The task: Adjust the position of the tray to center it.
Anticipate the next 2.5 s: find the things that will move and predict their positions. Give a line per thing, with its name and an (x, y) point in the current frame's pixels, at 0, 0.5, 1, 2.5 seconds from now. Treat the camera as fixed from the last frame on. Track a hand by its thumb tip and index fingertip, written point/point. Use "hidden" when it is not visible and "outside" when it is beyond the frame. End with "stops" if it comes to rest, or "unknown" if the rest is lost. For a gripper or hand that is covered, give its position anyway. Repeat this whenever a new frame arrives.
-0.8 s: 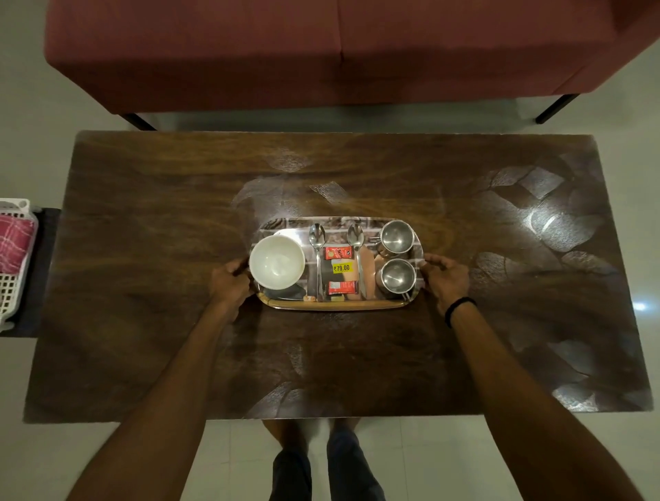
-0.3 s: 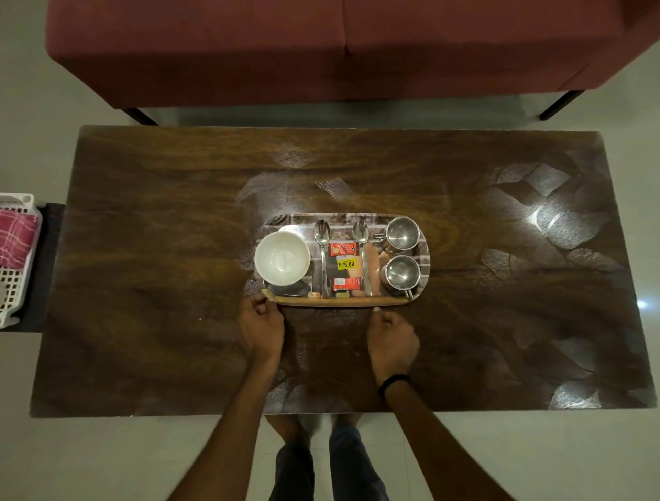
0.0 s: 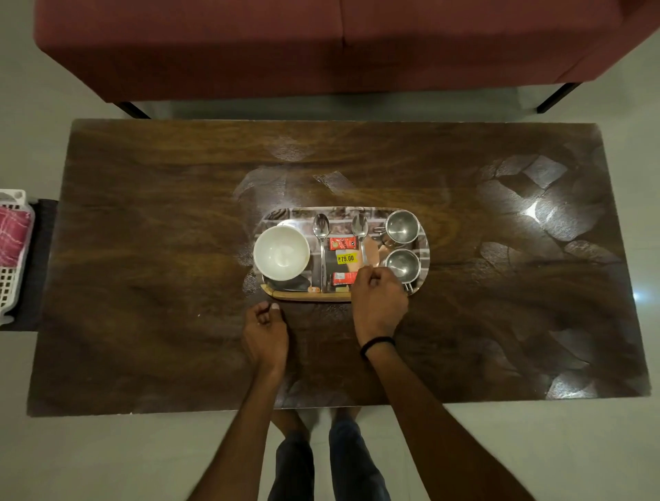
left hand: (275, 304)/(270, 303) (256, 261)/(253, 255) stops
right hand: (370, 266)/(364, 280) (420, 256)/(421, 257) (419, 243)/(428, 257) (424, 259)/(426, 258)

